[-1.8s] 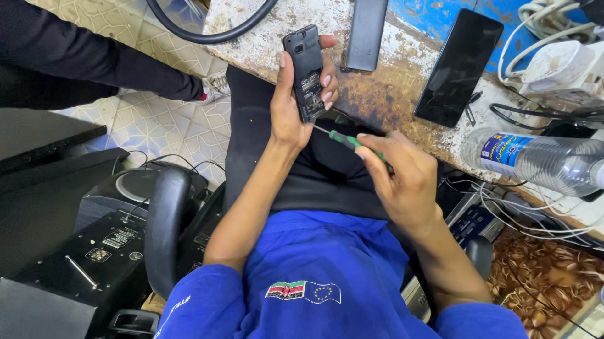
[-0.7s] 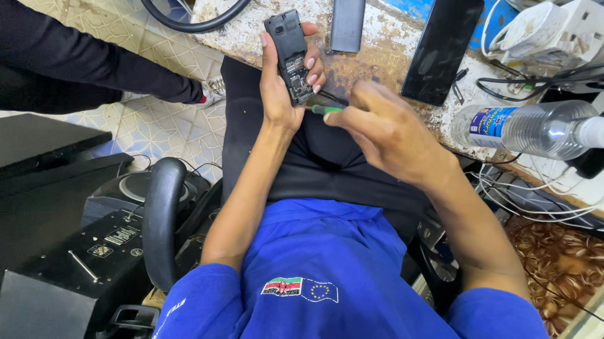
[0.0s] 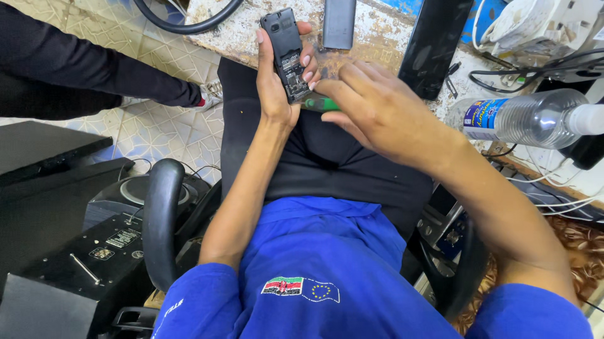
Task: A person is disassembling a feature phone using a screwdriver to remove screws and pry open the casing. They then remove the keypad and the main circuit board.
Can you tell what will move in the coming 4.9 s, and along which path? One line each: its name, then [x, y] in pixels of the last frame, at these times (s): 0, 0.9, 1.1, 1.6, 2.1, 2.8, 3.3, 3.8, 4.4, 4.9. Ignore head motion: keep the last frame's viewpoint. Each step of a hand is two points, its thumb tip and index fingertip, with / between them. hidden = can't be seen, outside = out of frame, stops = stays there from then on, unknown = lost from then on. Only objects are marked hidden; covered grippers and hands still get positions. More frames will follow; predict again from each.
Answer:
black feature phone with open back: [286, 55] [284, 58] [285, 60] [276, 49] [273, 49] [275, 49] [278, 46] [284, 48] [283, 48] [289, 60]
green-handled screwdriver: [324, 105] [315, 109] [308, 110] [335, 102] [343, 99] [343, 97] [334, 93] [349, 96] [348, 98] [327, 85]
left hand: [261, 39]/[311, 35] [264, 36]/[306, 47] [264, 37]/[304, 51] [246, 32]/[304, 14] [243, 31]/[299, 10] [246, 33]/[301, 10] [251, 29]/[302, 7] [260, 33]/[312, 11] [259, 29]/[311, 11] [264, 40]/[319, 27]
right hand: [324, 122]/[320, 95] [336, 118]/[327, 107] [331, 107]/[313, 97] [335, 118]/[328, 109] [352, 109]/[350, 102] [350, 105]/[350, 99] [347, 105]/[337, 104] [347, 113]/[342, 98] [357, 100]/[340, 88] [340, 106]/[335, 96]

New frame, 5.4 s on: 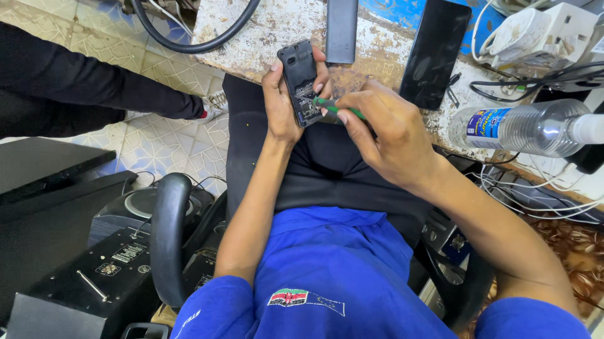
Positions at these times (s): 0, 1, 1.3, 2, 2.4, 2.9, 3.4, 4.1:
green-handled screwdriver: [336, 107] [348, 99] [333, 100] [329, 92] [319, 98] [325, 102] [330, 99] [330, 98]
left hand: [281, 65]/[323, 65] [285, 62]/[335, 58] [280, 59]/[330, 57] [279, 58]/[332, 57] [281, 57]/[334, 59] [285, 57]/[338, 58] [287, 57]/[340, 58] [290, 54]/[342, 57]
right hand: [343, 118]/[341, 112] [350, 114]/[362, 74] [351, 110]/[332, 110] [340, 113]/[325, 103] [347, 118]/[330, 110] [334, 104]/[337, 95] [341, 113]/[335, 97] [350, 110]/[346, 101]

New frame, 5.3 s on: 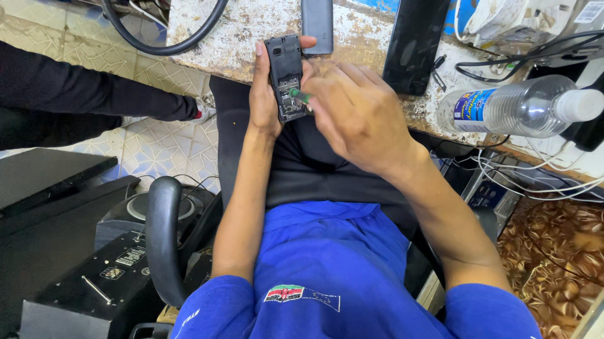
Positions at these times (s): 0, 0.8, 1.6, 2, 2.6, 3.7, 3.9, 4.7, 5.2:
green-handled screwdriver: [301, 95] [305, 94] [337, 91] [337, 92] [337, 92] [334, 91] [340, 89] [346, 87] [375, 59]
left hand: [258, 49]/[316, 48] [259, 52]/[316, 48] [260, 55]/[322, 49] [265, 61]/[318, 47] [266, 60]/[317, 48] [268, 59]/[321, 48] [268, 59]/[319, 48] [264, 58]/[322, 50] [261, 58]/[319, 48]
right hand: [313, 105]/[311, 98] [328, 109]/[320, 107] [359, 96]/[355, 95] [348, 101]/[355, 100] [342, 104]/[359, 108] [340, 99]/[339, 87] [336, 103]/[336, 76] [369, 102]/[355, 94] [397, 72]/[395, 70]

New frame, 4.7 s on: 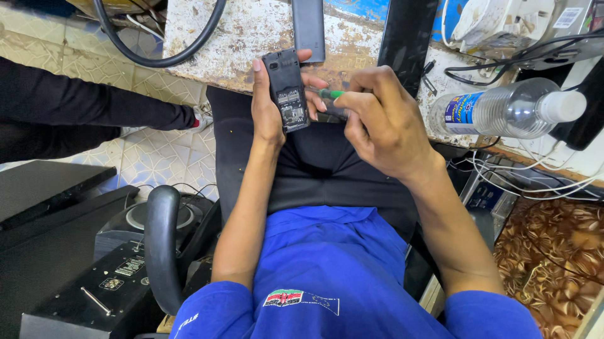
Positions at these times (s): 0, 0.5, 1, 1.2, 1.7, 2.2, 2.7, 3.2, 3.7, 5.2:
black feature phone with open back: [287, 90] [285, 89] [291, 88] [289, 88] [287, 94] [290, 95] stops
green-handled screwdriver: [335, 95] [362, 69] [342, 71] [352, 71] [352, 84] [344, 81] [336, 82] [349, 78] [343, 72] [336, 62]
left hand: [257, 70]/[313, 60] [253, 70]/[310, 58] [271, 63]/[314, 55] [267, 64]/[308, 48] [259, 68]/[315, 58] [262, 70]/[316, 57] [271, 79]/[308, 53] [272, 80]/[310, 56] [275, 79]/[312, 56] [268, 74]/[310, 50]
right hand: [358, 109]/[344, 102] [384, 80]/[381, 78] [360, 86]/[347, 87] [373, 89]/[360, 87] [373, 102]/[369, 90] [362, 95]/[357, 89] [347, 96]/[354, 90] [366, 83]/[376, 89] [354, 86]/[358, 76] [354, 78]/[349, 74]

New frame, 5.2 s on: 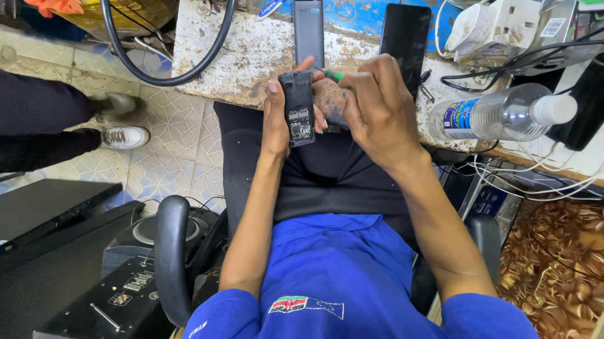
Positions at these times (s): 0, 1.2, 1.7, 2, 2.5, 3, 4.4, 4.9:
green-handled screwdriver: [337, 76] [327, 104] [320, 103] [324, 105] [325, 95] [325, 91] [345, 75] [347, 82]
left hand: [273, 90]/[312, 65] [279, 91]/[314, 65] [289, 95]/[314, 65] [287, 93]/[315, 64] [287, 91]/[319, 67] [285, 88]/[314, 63] [270, 85]/[304, 59] [276, 81]/[305, 59]
right hand: [355, 91]/[349, 87] [343, 118]/[342, 110] [336, 125]/[321, 92] [329, 119]/[325, 125] [333, 108]/[338, 96] [330, 111]/[336, 87] [357, 94]/[351, 82] [355, 99]/[351, 90]

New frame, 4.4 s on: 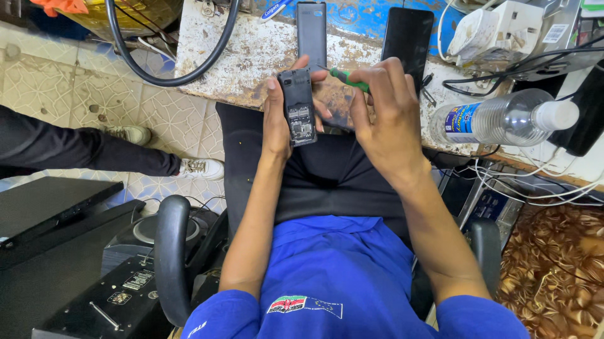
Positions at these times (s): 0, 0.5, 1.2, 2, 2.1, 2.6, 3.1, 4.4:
black feature phone with open back: [298, 106] [300, 106] [287, 104] [289, 111] [293, 110] [291, 108] [285, 106] [287, 105]
green-handled screwdriver: [347, 78] [349, 85] [323, 138] [327, 141] [330, 140] [323, 135] [300, 123] [292, 119]
left hand: [273, 87]/[306, 61] [278, 83]/[308, 61] [258, 86]/[304, 58] [275, 93]/[305, 76] [281, 94]/[310, 75] [275, 88]/[307, 68] [264, 82]/[302, 63] [265, 80]/[303, 62]
right hand: [360, 97]/[353, 85] [357, 102]/[354, 93] [335, 149]/[330, 142] [333, 156]/[328, 141] [333, 156]/[325, 146] [327, 146]/[326, 133] [311, 140]/[309, 133] [311, 125]/[298, 121]

